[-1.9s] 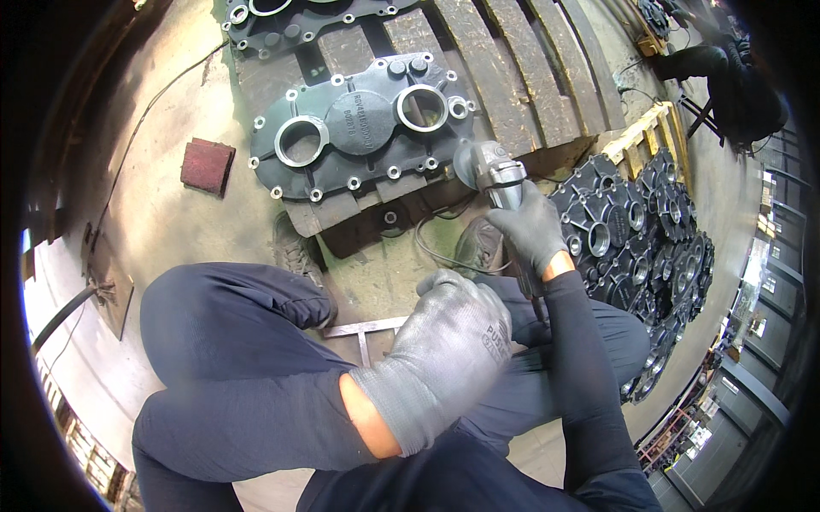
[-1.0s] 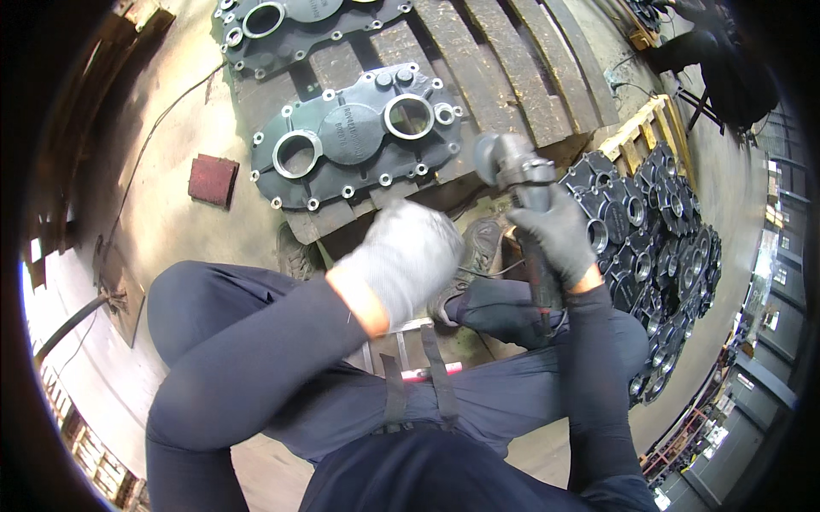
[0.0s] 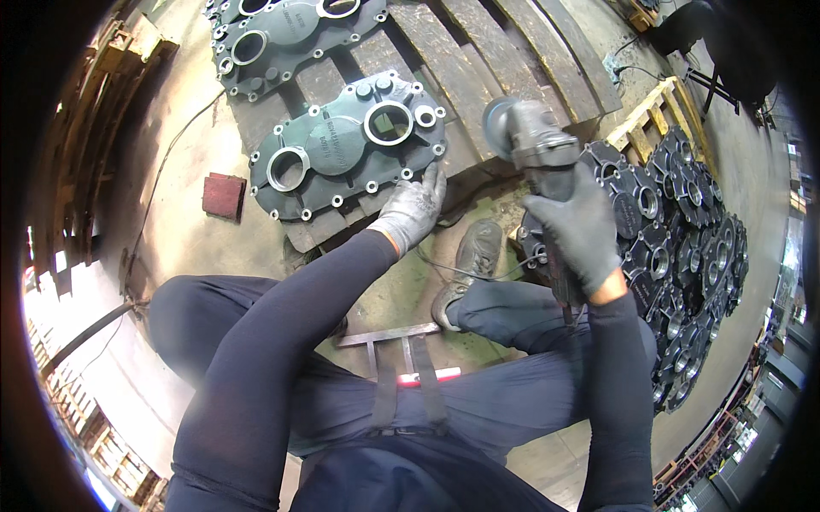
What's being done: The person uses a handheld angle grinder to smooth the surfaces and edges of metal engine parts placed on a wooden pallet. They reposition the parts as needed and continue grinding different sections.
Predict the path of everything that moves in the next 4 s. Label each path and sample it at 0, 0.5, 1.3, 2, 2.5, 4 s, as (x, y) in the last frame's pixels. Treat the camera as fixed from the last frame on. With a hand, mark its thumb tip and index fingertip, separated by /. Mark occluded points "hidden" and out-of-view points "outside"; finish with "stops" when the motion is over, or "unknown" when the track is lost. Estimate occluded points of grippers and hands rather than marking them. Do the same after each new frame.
handheld angle grinder: (551, 179) (483, 190) (463, 191) (394, 244) (365, 253) (326, 279)
left hand: (427, 202)/(441, 171) (360, 263)/(344, 248) (351, 290)/(347, 281) (338, 365)/(336, 358) (318, 372)/(321, 364) (294, 380)/(304, 367)
right hand: (530, 200)/(551, 172) (482, 210)/(496, 174) (464, 212)/(477, 170) (390, 267)/(405, 231) (364, 273)/(373, 235) (321, 302)/(336, 266)

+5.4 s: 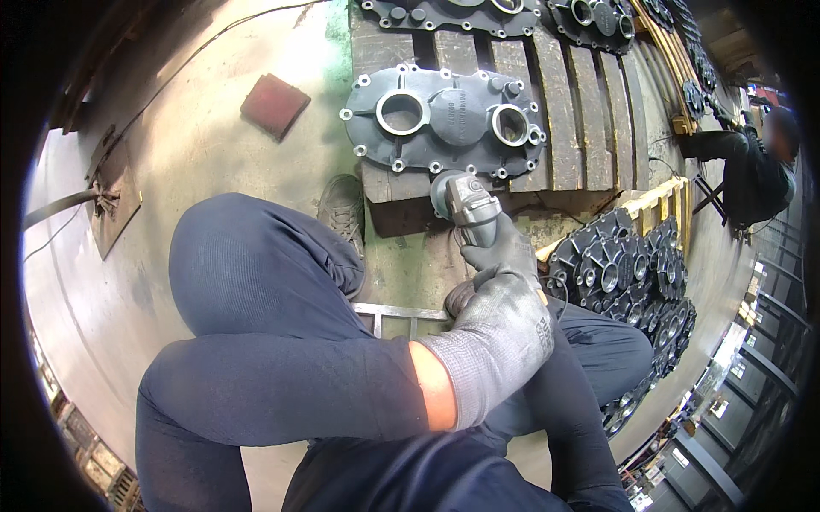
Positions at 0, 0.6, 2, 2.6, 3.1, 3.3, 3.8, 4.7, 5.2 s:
handheld angle grinder: (480, 228) (486, 228) (547, 232) (513, 229) (501, 237) (498, 235) (423, 234) (406, 229) (392, 237)
left hand: (505, 335)/(507, 322) (515, 318)/(513, 303) (551, 322)/(549, 298) (517, 320)/(510, 310) (513, 323)/(510, 315) (505, 340)/(502, 332) (480, 351)/(492, 339) (451, 329)/(459, 321) (426, 345)/(433, 342)
right hand: (467, 250)/(489, 221) (475, 252)/(496, 219) (537, 248)/(554, 233) (501, 247)/(521, 227) (478, 254)/(506, 231) (478, 259)/(502, 236) (411, 259)/(434, 213) (395, 250)/(417, 217) (382, 262)/(400, 227)

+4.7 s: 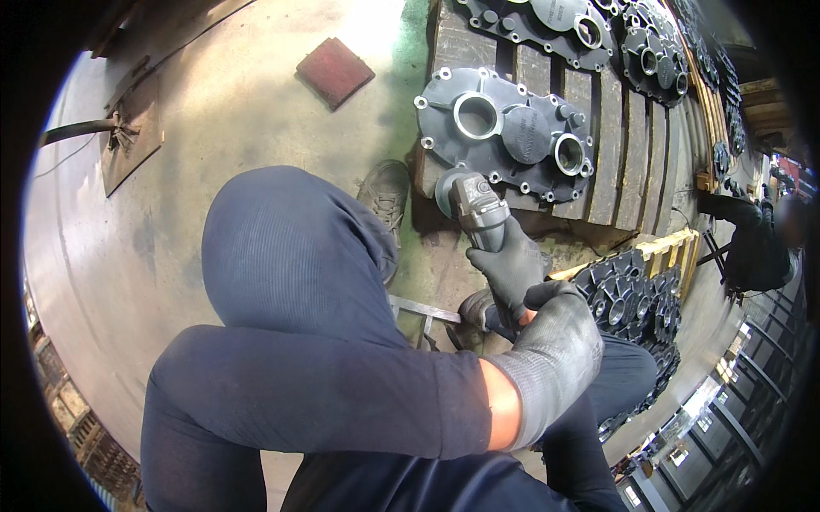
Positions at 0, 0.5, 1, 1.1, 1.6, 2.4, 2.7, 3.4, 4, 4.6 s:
handheld angle grinder: (487, 233) (474, 238) (444, 212) (443, 207) (434, 198) (420, 188) (420, 143) (441, 119) (443, 116) (436, 122)
left hand: (534, 339)/(540, 332) (521, 352)/(525, 349) (548, 358)/(548, 343) (540, 364)/(539, 349) (531, 360)/(531, 342) (527, 365)/(529, 344) (541, 360)/(550, 332) (582, 285)/(602, 248) (592, 272)/(590, 246) (599, 267)/(594, 247)
right hand: (475, 252)/(497, 223) (462, 261)/(481, 229) (432, 234)/(454, 197) (426, 228)/(453, 196) (420, 220)/(446, 184) (402, 209)/(429, 174) (400, 160)/(434, 134) (427, 132)/(454, 116) (428, 129)/(456, 117) (427, 137)/(454, 118)

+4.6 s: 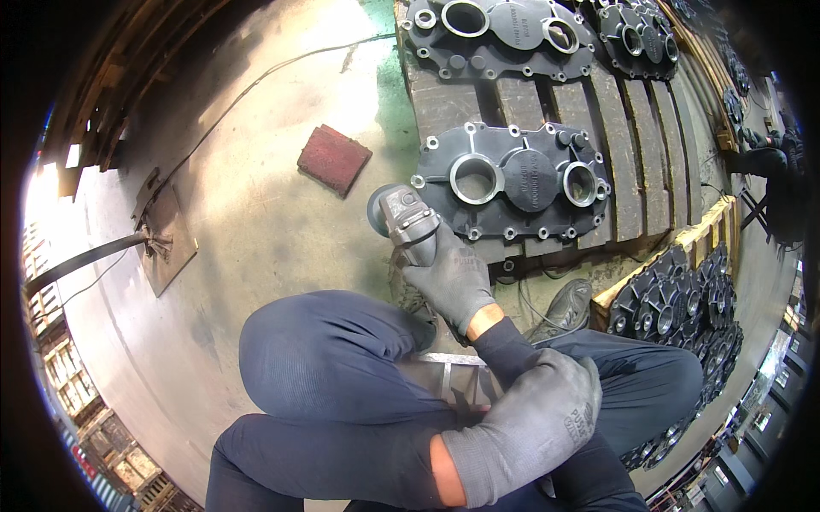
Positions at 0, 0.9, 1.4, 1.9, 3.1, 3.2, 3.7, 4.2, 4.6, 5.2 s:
handheld angle grinder: (419, 246) (634, 227) (696, 245) (688, 231) (685, 224) (688, 225) (690, 229) (713, 253) (692, 266) (677, 263)
gray cast metal engine cover with two large holes: (523, 182) (523, 182) (523, 182) (523, 182) (523, 182) (523, 182) (523, 182) (524, 168) (516, 167) (513, 168)
left hand: (563, 388)/(559, 370) (631, 415)/(647, 384) (634, 353)/(631, 330) (646, 319)/(642, 294) (642, 322)/(639, 304) (640, 322)/(637, 301) (647, 305)/(641, 289) (661, 218)/(651, 202) (645, 218)/(633, 211) (635, 216)/(628, 211)
right hand: (413, 267)/(436, 232) (614, 254)/(618, 200) (691, 263)/(698, 240) (687, 247)/(691, 224) (683, 239)/(686, 220) (684, 241)/(688, 222) (690, 247)/(693, 225) (708, 271)/(712, 252) (692, 283)/(695, 262) (678, 282)/(679, 255)

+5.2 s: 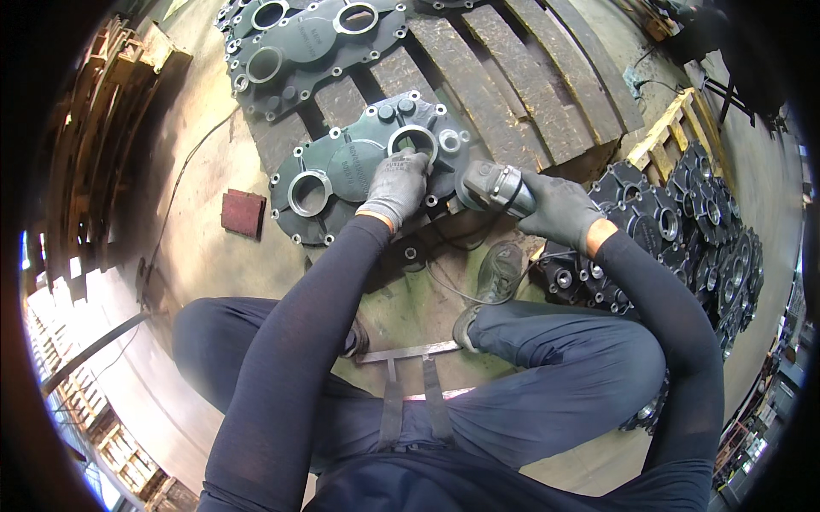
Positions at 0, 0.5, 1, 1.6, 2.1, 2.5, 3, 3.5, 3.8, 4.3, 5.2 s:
handheld angle grinder: (518, 197) (535, 192) (583, 213) (575, 239) (573, 209) (592, 164) (599, 156) (572, 193) (553, 169) (535, 197) (495, 204)
gray cast metal engine cover with two large holes: (364, 170) (365, 170) (351, 191) (346, 199) (347, 195) (346, 185) (380, 174) (372, 183) (371, 183) (362, 183) (362, 183)
left hand: (427, 169)/(424, 167) (426, 171)/(421, 168) (385, 236)/(396, 228) (365, 246)/(356, 259) (327, 156)/(307, 156) (333, 132)/(324, 139) (420, 147)/(424, 142) (397, 265)/(370, 204) (347, 248)/(326, 202) (276, 210)/(273, 187) (289, 243)/(283, 209)
right hand: (528, 221)/(522, 185) (537, 219)/(537, 180) (567, 254)/(585, 196) (554, 289)/(581, 223) (557, 248)/(576, 196) (577, 193)/(588, 160) (581, 180)/(587, 150) (563, 226)/(581, 189) (545, 202)/(561, 166) (528, 223)/(545, 190) (493, 228)/(508, 197)

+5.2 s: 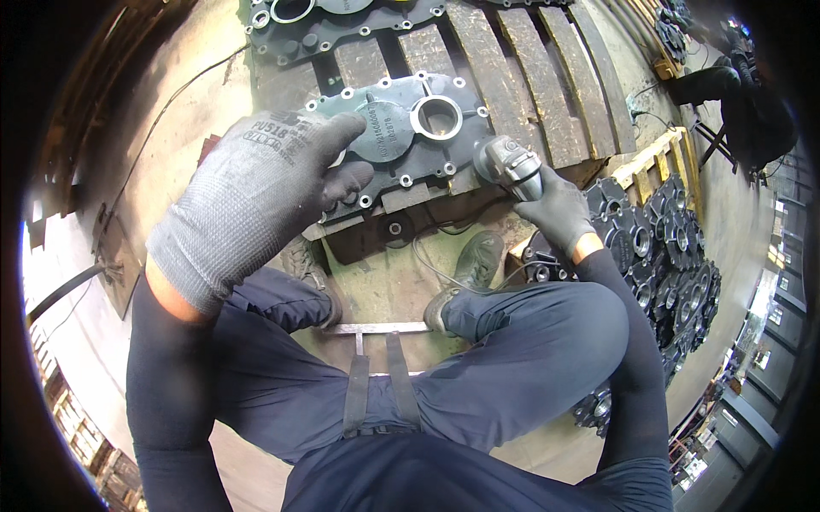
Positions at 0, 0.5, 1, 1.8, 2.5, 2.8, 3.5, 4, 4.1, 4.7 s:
handheld angle grinder: (527, 184) (530, 192) (522, 178) (531, 192) (531, 195) (523, 192) (485, 225) (465, 224) (471, 230) (478, 226)
left hand: (358, 167)/(349, 128) (346, 169)/(337, 131) (356, 178)/(352, 126) (341, 189)/(337, 134) (346, 183)/(340, 131) (347, 187)/(341, 140) (312, 193)/(315, 135) (304, 198)/(304, 142) (298, 200)/(297, 148) (319, 203)/(319, 153)
right hand: (523, 206)/(537, 180) (522, 212)/(538, 186) (518, 202)/(534, 177) (522, 216)/(540, 189) (519, 216)/(537, 191) (515, 217)/(531, 190) (473, 250)/(493, 212) (454, 247)/(476, 216) (462, 253)/(483, 222) (466, 249)/(490, 219)

